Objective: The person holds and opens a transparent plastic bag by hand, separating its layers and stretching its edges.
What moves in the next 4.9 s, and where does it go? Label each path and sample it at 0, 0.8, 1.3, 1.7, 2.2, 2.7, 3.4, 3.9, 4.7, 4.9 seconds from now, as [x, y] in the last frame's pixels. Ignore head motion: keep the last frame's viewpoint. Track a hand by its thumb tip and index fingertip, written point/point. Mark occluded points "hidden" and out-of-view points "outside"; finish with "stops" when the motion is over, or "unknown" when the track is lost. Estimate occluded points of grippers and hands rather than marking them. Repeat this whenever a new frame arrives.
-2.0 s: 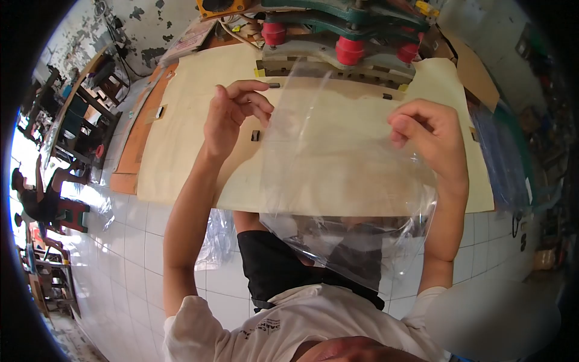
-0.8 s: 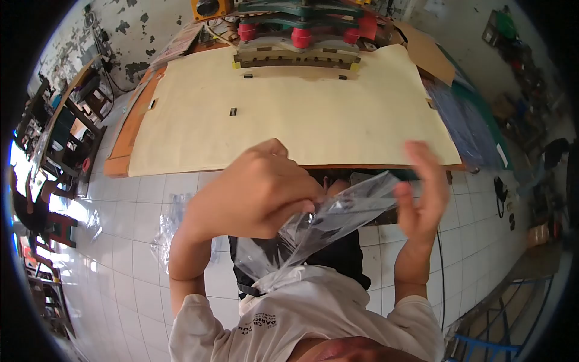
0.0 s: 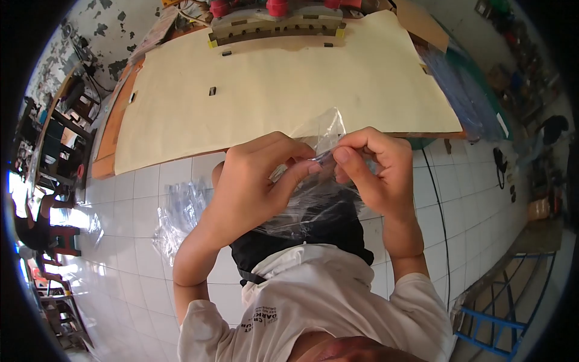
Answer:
transparent plastic bag: [315, 188] [315, 186] [309, 164] [301, 162] [299, 166] [326, 148] [319, 155] [311, 156] [301, 163] [301, 160]
left hand: [306, 167]/[305, 158] [316, 156]/[315, 147] [309, 134]/[314, 133] [297, 135]/[298, 129] [280, 124]/[284, 121] [308, 149]/[304, 141] [272, 140]/[270, 139] [239, 132]/[246, 140] [255, 113]/[256, 125] [255, 113]/[254, 127]
right hand: [339, 151]/[340, 152] [341, 134]/[340, 138] [333, 119]/[332, 125] [321, 118]/[320, 120] [318, 120]/[319, 122] [358, 99]/[356, 102] [411, 92]/[405, 93] [410, 95]/[403, 96] [403, 95]/[395, 98] [403, 95]/[395, 98]

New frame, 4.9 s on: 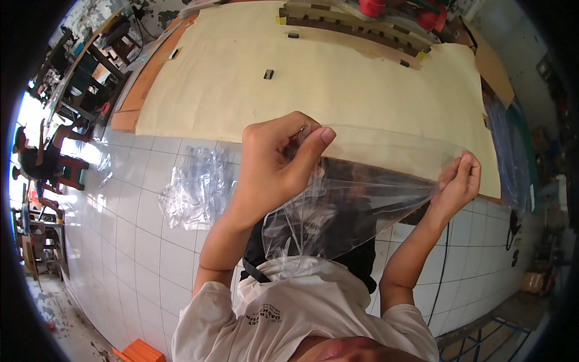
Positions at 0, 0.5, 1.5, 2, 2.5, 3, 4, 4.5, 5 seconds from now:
transparent plastic bag: [355, 195] [353, 193] [354, 192] [351, 191] [360, 189] [378, 196] [356, 198] [346, 180] [348, 190]
left hand: [327, 132]/[319, 146] [327, 137]/[318, 127] [326, 140]/[299, 112] [314, 138]/[304, 126] [291, 141]/[289, 151] [311, 171]/[310, 170] [352, 158]/[351, 157] [317, 134]/[315, 133] [339, 144]/[340, 139]

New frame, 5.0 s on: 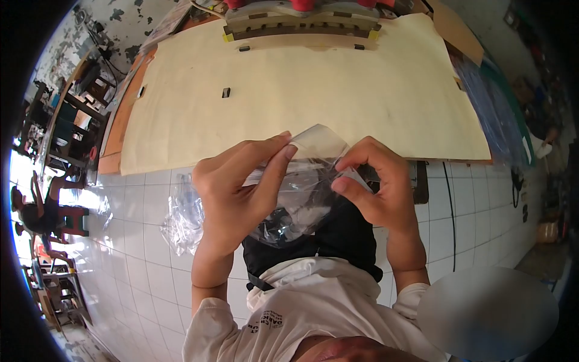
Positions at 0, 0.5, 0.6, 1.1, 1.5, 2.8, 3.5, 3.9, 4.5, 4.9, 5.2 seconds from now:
transparent plastic bag: [303, 188] [297, 213] [297, 216] [319, 221] [322, 223] [295, 198] [297, 207] [286, 198] [338, 181] [350, 194] [402, 214]
left hand: [281, 147]/[281, 142] [308, 179]/[311, 146] [307, 181]/[309, 145] [310, 191]/[308, 156] [317, 189]/[314, 160] [288, 160]/[290, 154] [279, 147]/[281, 150] [272, 150]/[272, 145] [265, 180]/[261, 173] [275, 192]/[269, 187] [332, 245]/[325, 239]
right hand: [336, 185]/[339, 160] [317, 192]/[303, 165] [316, 193]/[301, 166] [326, 198]/[306, 172] [332, 198]/[311, 176] [333, 160]/[340, 146] [314, 167]/[315, 160] [318, 179]/[312, 161] [446, 123]/[436, 117] [466, 134]/[456, 127] [491, 138]/[489, 132]

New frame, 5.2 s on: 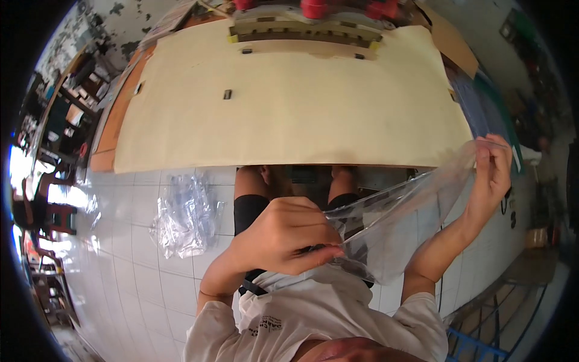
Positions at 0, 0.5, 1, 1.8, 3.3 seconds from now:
transparent plastic bag: [403, 217] [338, 255] [300, 255] [249, 179] [289, 192]
left hand: [336, 247]/[331, 242] [321, 224]/[314, 175] [278, 214]/[255, 151] [189, 150]/[184, 163] [228, 203]/[194, 115]
right hand: [484, 148]/[482, 142] [353, 186]/[351, 186] [267, 188]/[248, 165] [323, 200]/[333, 190] [414, 173]/[417, 168]

